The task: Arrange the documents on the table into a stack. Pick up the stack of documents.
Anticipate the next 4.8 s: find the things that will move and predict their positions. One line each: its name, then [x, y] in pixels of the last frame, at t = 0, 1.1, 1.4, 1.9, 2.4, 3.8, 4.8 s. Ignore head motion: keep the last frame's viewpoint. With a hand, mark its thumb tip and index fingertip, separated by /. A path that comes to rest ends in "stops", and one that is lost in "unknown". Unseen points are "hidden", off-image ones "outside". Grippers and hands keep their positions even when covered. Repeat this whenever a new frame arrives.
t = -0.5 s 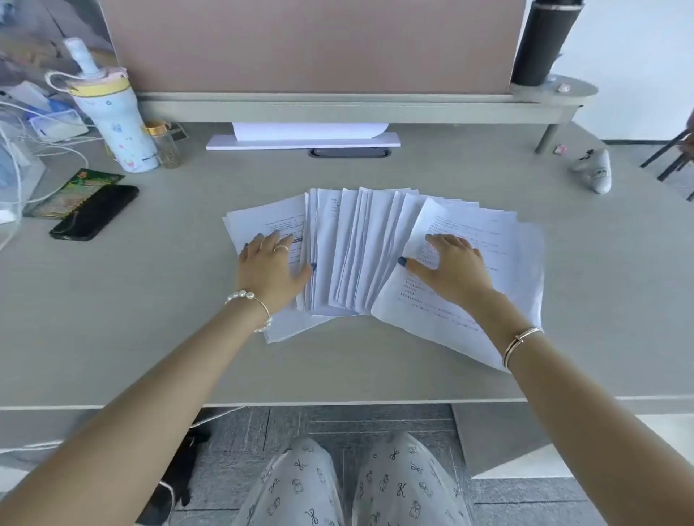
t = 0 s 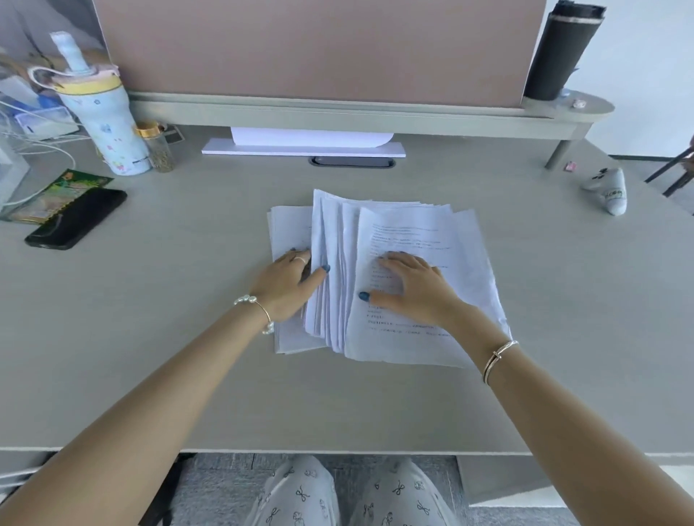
stack of printed white documents: [390, 280] [363, 282] [364, 281] [372, 227] [381, 163] [393, 158] [393, 184]
left hand: [323, 266]/[314, 276] [323, 257]/[300, 230] [325, 255]/[296, 222] [329, 218]/[320, 202] [333, 186]/[309, 151] [353, 241]/[342, 229] [349, 221]/[335, 200]
right hand: [365, 293]/[379, 255] [380, 258]/[407, 232] [377, 266]/[400, 240] [396, 233]/[412, 217] [415, 202]/[427, 179] [420, 224]/[423, 224] [425, 238]/[436, 228]

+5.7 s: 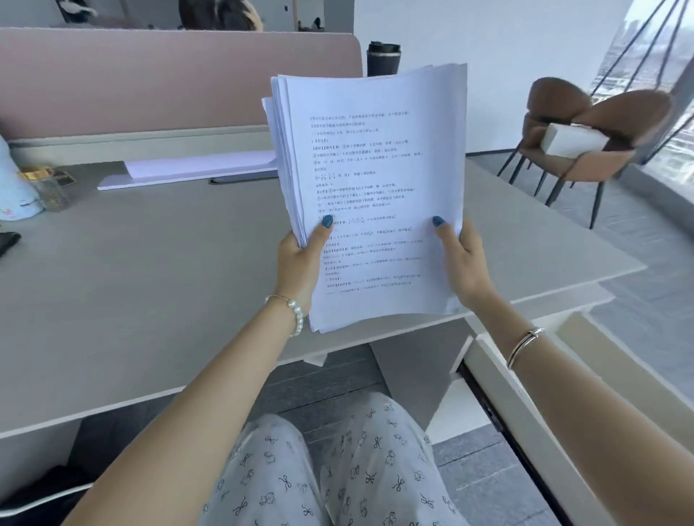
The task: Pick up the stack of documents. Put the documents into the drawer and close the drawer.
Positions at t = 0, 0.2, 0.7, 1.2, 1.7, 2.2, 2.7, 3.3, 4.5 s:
stack of printed white documents: [376, 197] [468, 227] outside outside outside [689, 366] stops
light gray desk drawer: [575, 407] [575, 407] [575, 407] [575, 407] [575, 407] outside outside [692, 373] [608, 336]
left hand: [332, 218]/[331, 214] [413, 242]/[409, 238] [593, 296]/[567, 283] [580, 290]/[555, 259] [585, 300]/[566, 278] [577, 303]/[565, 276] [555, 306]/[549, 277] [545, 287]/[550, 276] [539, 285]/[546, 268]
right hand: [439, 219]/[431, 209] [526, 248]/[520, 235] outside outside [633, 409]/[632, 397] [683, 461]/outside [635, 417]/[646, 406] [594, 407]/[664, 386] [537, 361]/[595, 337]

